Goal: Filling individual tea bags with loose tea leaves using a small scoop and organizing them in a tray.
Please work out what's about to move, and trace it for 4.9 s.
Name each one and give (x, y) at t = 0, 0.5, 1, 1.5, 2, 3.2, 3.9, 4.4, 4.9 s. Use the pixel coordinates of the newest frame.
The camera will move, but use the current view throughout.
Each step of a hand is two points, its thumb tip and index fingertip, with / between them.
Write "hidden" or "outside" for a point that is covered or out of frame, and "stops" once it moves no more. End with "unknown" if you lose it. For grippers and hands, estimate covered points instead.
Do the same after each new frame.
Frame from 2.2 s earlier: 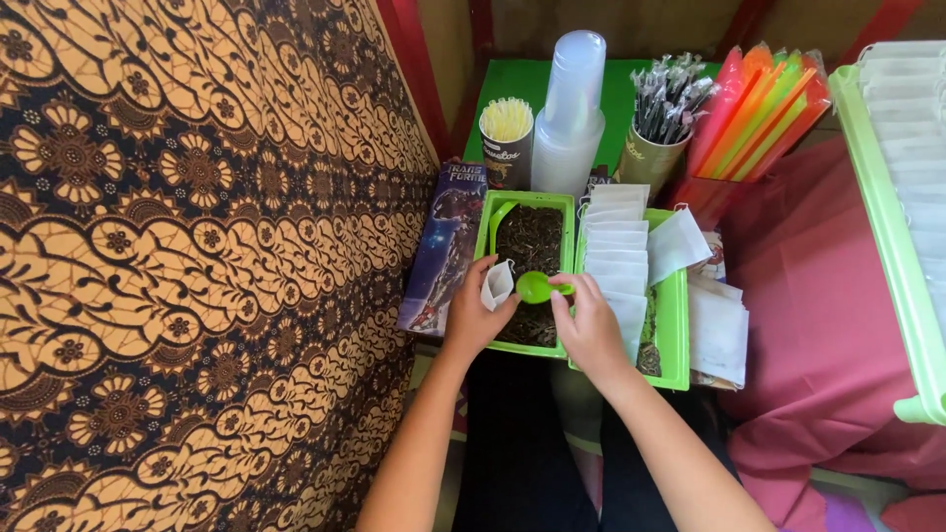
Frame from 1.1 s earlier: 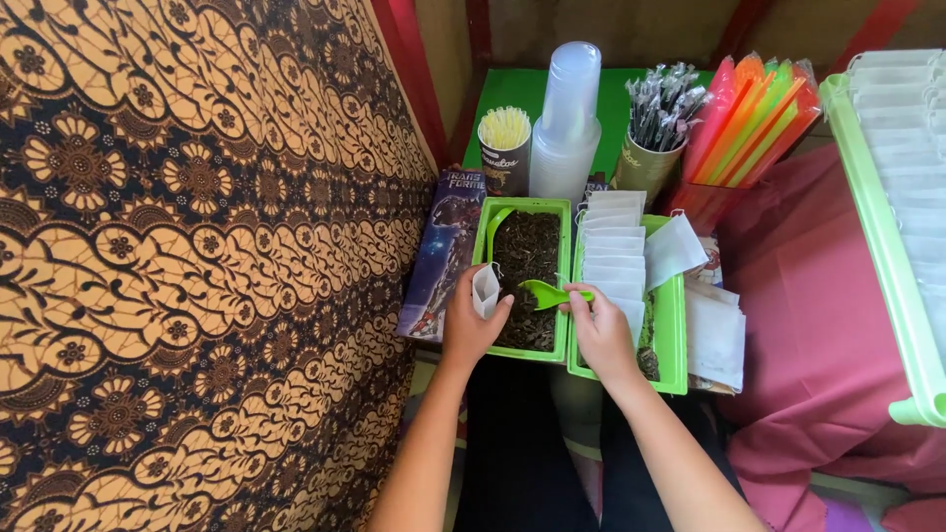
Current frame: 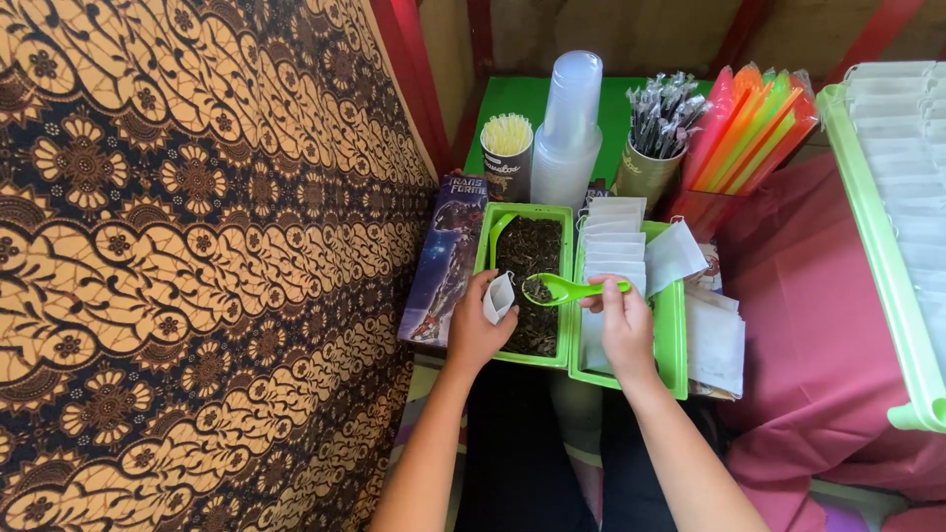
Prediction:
green plastic scoop: (572, 290) (539, 296) (532, 300) (571, 305) (552, 312) (551, 322) (569, 317) (568, 318) (570, 295)
left hand: (517, 314)/(494, 275) (520, 320)/(502, 275) (516, 317)/(505, 287) (519, 314)/(501, 282) (516, 310)/(496, 282) (522, 319)/(506, 286) stops
right hand: (610, 281)/(588, 283) (561, 294)/(547, 290) (544, 327)/(531, 311) (597, 327)/(584, 309) (559, 331)/(555, 321) (568, 325)/(561, 322) (596, 316)/(581, 315) (597, 316)/(582, 316) (603, 289)/(587, 289)

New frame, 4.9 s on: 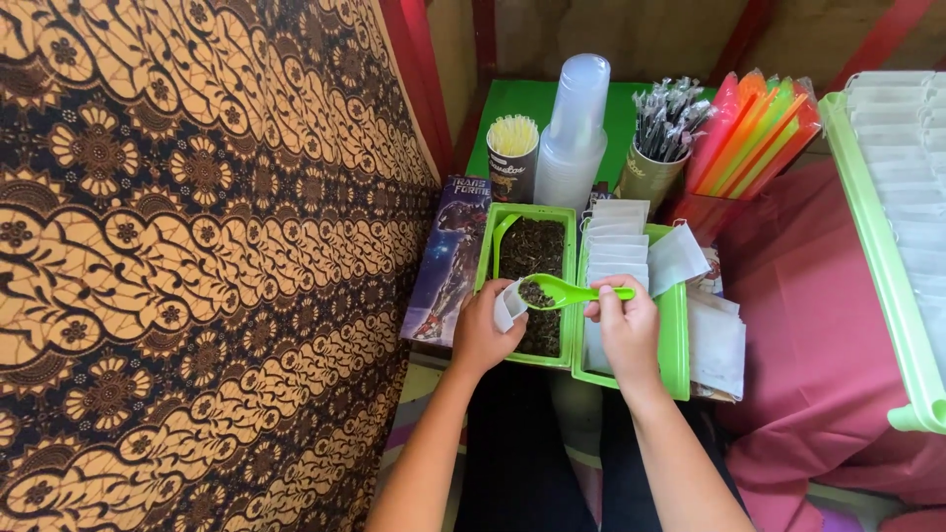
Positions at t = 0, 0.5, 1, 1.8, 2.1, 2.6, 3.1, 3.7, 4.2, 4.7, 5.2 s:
green plastic scoop: (572, 294) (533, 300) (534, 306) (567, 298) (562, 304) (533, 300) (536, 312) (539, 317) (562, 306) (571, 299) (551, 305)
white tea bag: (508, 306) (509, 313) (508, 312) (491, 296) (488, 297) (490, 299) (488, 299) (489, 298) (489, 299) (494, 302) (497, 311)
left hand: (522, 319)/(510, 287) (525, 322)/(513, 294) (523, 322)/(513, 297) (500, 299)/(496, 281) (491, 298)/(493, 281) (494, 301)/(493, 283) (491, 301)/(490, 283) (490, 303)/(490, 283) (495, 301)/(492, 282) (515, 311)/(492, 282) (518, 321)/(503, 285)
right hand: (605, 289)/(589, 289) (552, 309)/(539, 302) (552, 329)/(539, 321) (595, 318)/(580, 304) (578, 327)/(566, 311) (537, 332)/(530, 312) (543, 329)/(543, 317) (557, 318)/(546, 313) (584, 316)/(575, 308) (617, 308)/(592, 301) (595, 301)/(571, 306)

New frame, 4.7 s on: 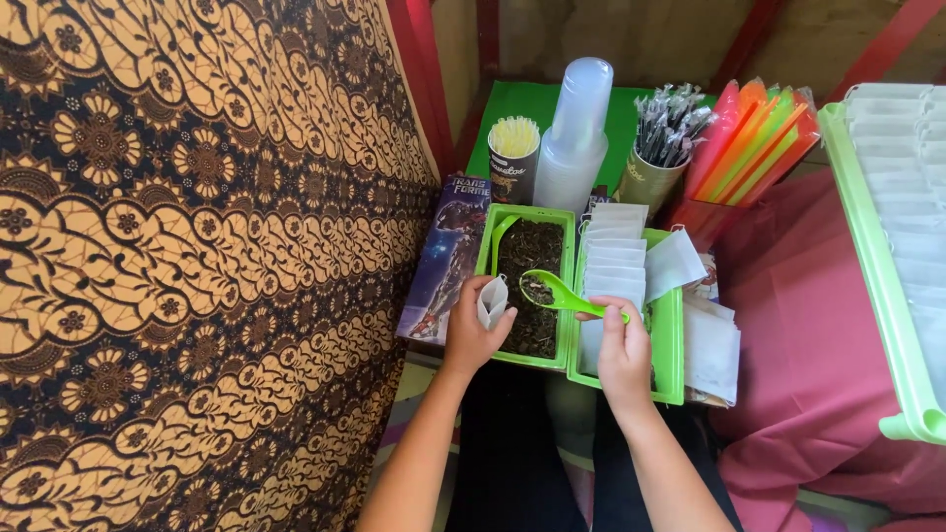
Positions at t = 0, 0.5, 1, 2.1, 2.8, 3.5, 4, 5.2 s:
green plastic scoop: (569, 300) (549, 306) (540, 314) (562, 301) (546, 354) stops
white tea bag: (492, 301) (495, 310) (503, 313) (493, 298) (529, 315) (573, 279) stops
left hand: (512, 311)/(491, 282) (515, 321)/(502, 284) (521, 333)/(511, 295) (504, 307)/(489, 285) (521, 293)/(548, 284) (567, 300)/(562, 285) (568, 297)/(561, 277) (569, 303)/(561, 272)
right hand: (615, 310)/(590, 303) (593, 303)/(569, 307) (558, 314)/(549, 312) (579, 335)/(567, 315) (532, 336)/(547, 312) (565, 304)/(574, 291) stops

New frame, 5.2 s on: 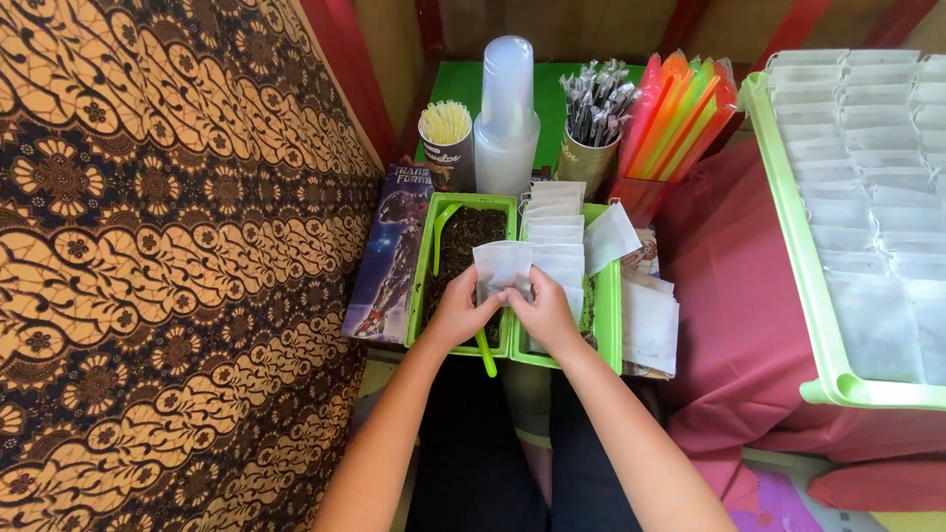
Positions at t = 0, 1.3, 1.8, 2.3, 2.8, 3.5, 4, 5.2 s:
white tea bag: (503, 270) (500, 273) (492, 272) (518, 265) (627, 251) (613, 255) stops
left hand: (506, 294)/(497, 262) (495, 290)/(493, 272) (484, 275)/(485, 261) (482, 296)/(517, 276) (512, 316)/(525, 296) stops
right hand: (502, 292)/(504, 279) (508, 283)/(514, 291) (507, 288)/(518, 290) (494, 303)/(531, 254) (619, 258)/(631, 250) (620, 261)/(648, 233) (616, 248)/(637, 229) (606, 285)/(599, 273)

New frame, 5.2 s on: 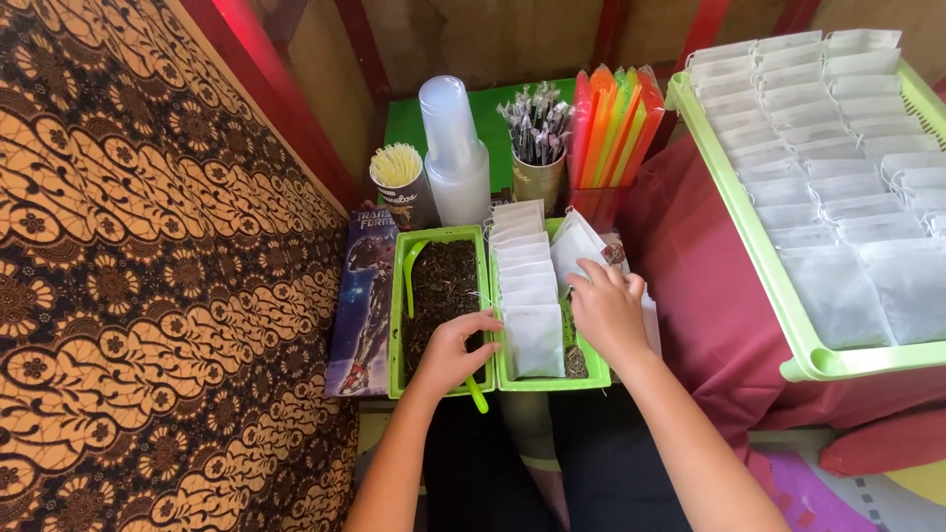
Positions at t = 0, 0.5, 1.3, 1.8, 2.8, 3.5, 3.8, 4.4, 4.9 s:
white tea bag: (650, 325) (650, 325) (648, 320) (647, 316) (505, 340) (501, 342) (507, 344) (520, 339) (525, 327)
left hand: (494, 344)/(503, 325) (498, 346)/(506, 326) (502, 346)/(513, 324) (504, 345)/(512, 324) (496, 332)/(496, 338) (487, 327)/(488, 339) (488, 327)/(490, 338) (495, 330)/(494, 330) (503, 340)/(492, 308)
right hand: (578, 293)/(570, 282) (621, 348)/(613, 333) (630, 324)/(621, 323) (642, 319)/(631, 313) (533, 330)/(539, 336) (546, 327)/(550, 328) (551, 328)/(551, 327) (546, 328)/(568, 349) (550, 322)/(570, 333)

